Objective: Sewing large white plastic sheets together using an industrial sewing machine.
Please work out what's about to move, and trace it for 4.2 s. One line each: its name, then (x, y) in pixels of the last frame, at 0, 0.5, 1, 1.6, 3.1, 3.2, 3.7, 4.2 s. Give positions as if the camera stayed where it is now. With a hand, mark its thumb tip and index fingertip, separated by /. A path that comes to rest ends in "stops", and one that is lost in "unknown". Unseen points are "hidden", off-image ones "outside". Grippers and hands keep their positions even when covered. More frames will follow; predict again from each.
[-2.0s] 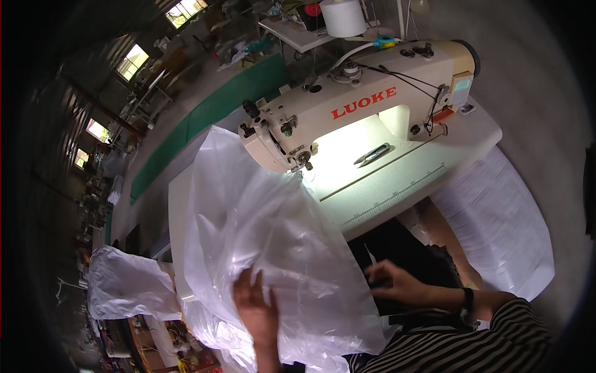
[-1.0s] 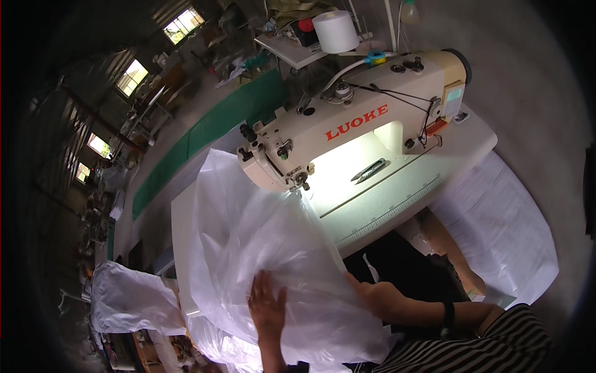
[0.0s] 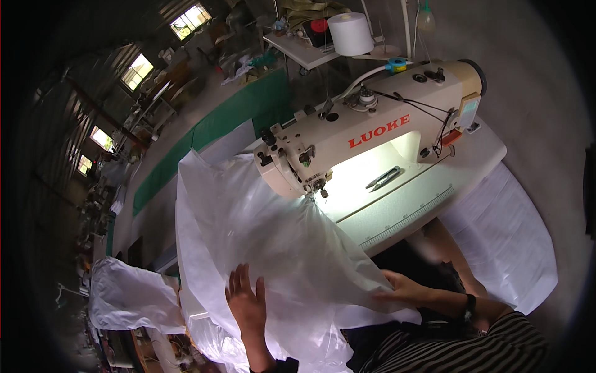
white plastic sheet with clear liner: (270, 266) (278, 269) (271, 277) (278, 281) (279, 278) (280, 275) (271, 263) (262, 259)
left hand: (263, 280)/(247, 266) (230, 271)/(220, 253) (296, 336)/(284, 330) (400, 340)/(398, 337) (208, 338)/(206, 337) (207, 335)/(205, 333) (201, 283)/(200, 283) (211, 266)/(189, 248)
right hand: (376, 294)/(370, 274) (388, 320)/(380, 316) (392, 311)/(384, 308) (382, 299)/(380, 270) (382, 280)/(382, 255) (381, 282)/(374, 261) (355, 279)/(343, 262) (339, 243)/(332, 218)

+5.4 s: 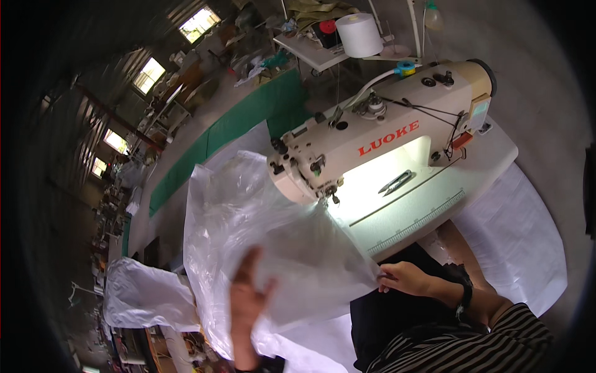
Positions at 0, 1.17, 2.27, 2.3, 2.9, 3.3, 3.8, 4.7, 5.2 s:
white plastic sheet with clear liner: (261, 256) (268, 260) (245, 264) (244, 261) (248, 258) (247, 261) (246, 259) (246, 256) (241, 256)
left hand: (279, 276)/(261, 252) (220, 333)/(198, 313) (268, 274)/(271, 254) (269, 273)/(273, 255) (337, 271)/(337, 257) (318, 234)/(317, 231) (321, 220)/(315, 216) (335, 242)/(336, 235) (322, 232)/(327, 220)
right hand: (380, 282)/(381, 281) (367, 265)/(354, 246) (345, 234)/(344, 227) (346, 233)/(346, 226) (349, 230)/(346, 219) (351, 231)/(344, 219) (336, 228)/(336, 214) (350, 234)/(354, 235) (343, 229)/(343, 227)

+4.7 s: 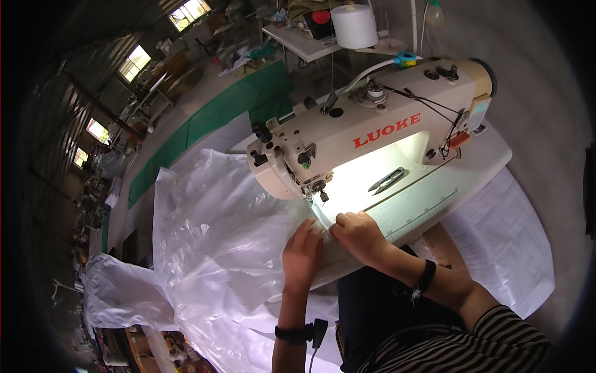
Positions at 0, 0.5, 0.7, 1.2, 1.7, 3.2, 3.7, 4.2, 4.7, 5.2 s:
white plastic sheet with clear liner: (222, 256) (217, 255) (215, 254) (211, 264) (207, 273) (234, 255) stops
metal thread snips: (387, 180) (387, 180) (387, 180) (376, 177) (326, 213) (371, 204) stops
left hand: (319, 241)/(320, 233) (304, 230)/(310, 217) (300, 218)/(306, 206) (289, 208)/(287, 200) (273, 236)/(269, 229) (332, 355)/(332, 350) (355, 337)/(357, 330) (432, 318)/(437, 302) (480, 334)/(487, 327) (477, 296)/(476, 305)
right hand: (336, 233)/(339, 234) (328, 227)/(328, 225) (326, 219)/(329, 218) (383, 185)/(382, 178) (333, 220)/(335, 212) unknown

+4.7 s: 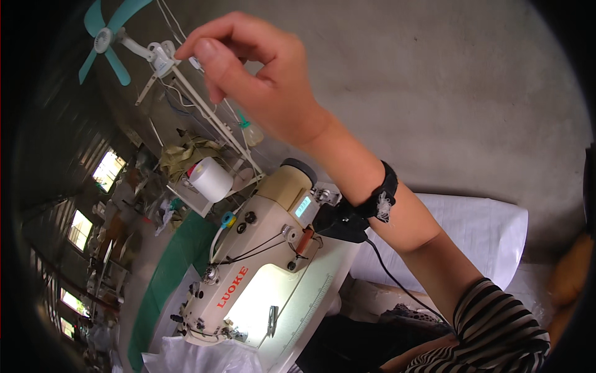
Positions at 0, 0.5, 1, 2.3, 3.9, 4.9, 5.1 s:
white plastic sheet with clear liner: (205, 360) (205, 360) (205, 360) outside hidden outside outside
left hand: (462, 332)/(468, 321) (404, 330)/(410, 335) outside outside unknown
right hand: (195, 60)/(186, 65) (438, 350)/(437, 348) (466, 313)/(476, 315) (60, 305)/(67, 312) (86, 267)/(89, 264) outside/(310, 371) outside/(313, 369)

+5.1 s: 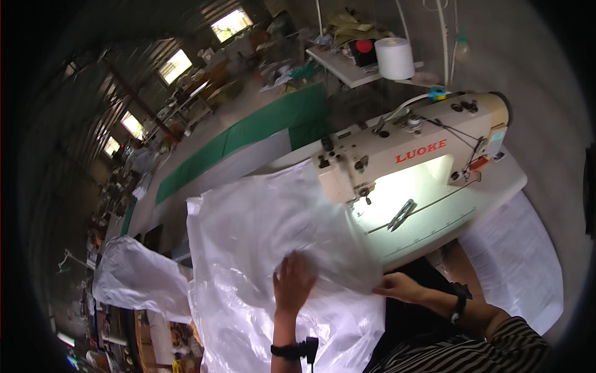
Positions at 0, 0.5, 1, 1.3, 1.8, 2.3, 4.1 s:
white plastic sheet with clear liner: (279, 270) (269, 298) (269, 298) (269, 298) (278, 265) (284, 241) (253, 214)
white woven plastic sheet: (515, 259) (515, 259) (515, 259) (515, 259) (515, 259) (515, 259) (529, 283)
left hand: (314, 276)/(300, 258) (283, 227)/(281, 220) (323, 218)/(332, 208) (298, 205)/(300, 199) (289, 237)/(275, 228) (302, 208)/(296, 197) (425, 256)/(433, 260)
right hand: (376, 290)/(379, 290) (332, 323)/(315, 289) (332, 316)/(321, 314) (347, 324)/(342, 307) (357, 296)/(363, 294) (424, 279)/(424, 273) unknown

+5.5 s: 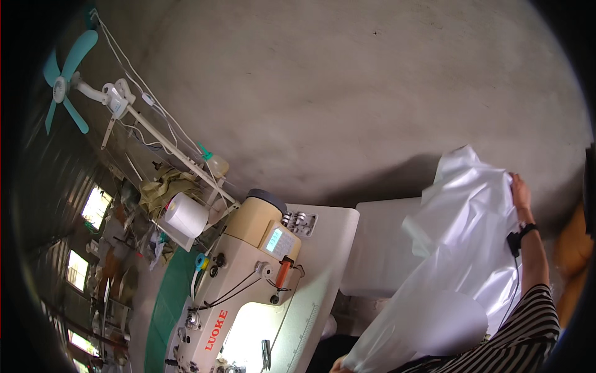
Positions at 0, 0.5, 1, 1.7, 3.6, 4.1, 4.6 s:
white woven plastic sheet: (433, 298) (324, 334) outside outside outside outside outside
white woven plastic sheet: (461, 196) (431, 202) (429, 239) (420, 271) stops
left hand: (379, 338)/(380, 326) (299, 352)/(297, 341) outside unknown
right hand: (515, 187)/(511, 175) (481, 181)/(475, 172) (429, 224)/(421, 216) outside outside outside outside

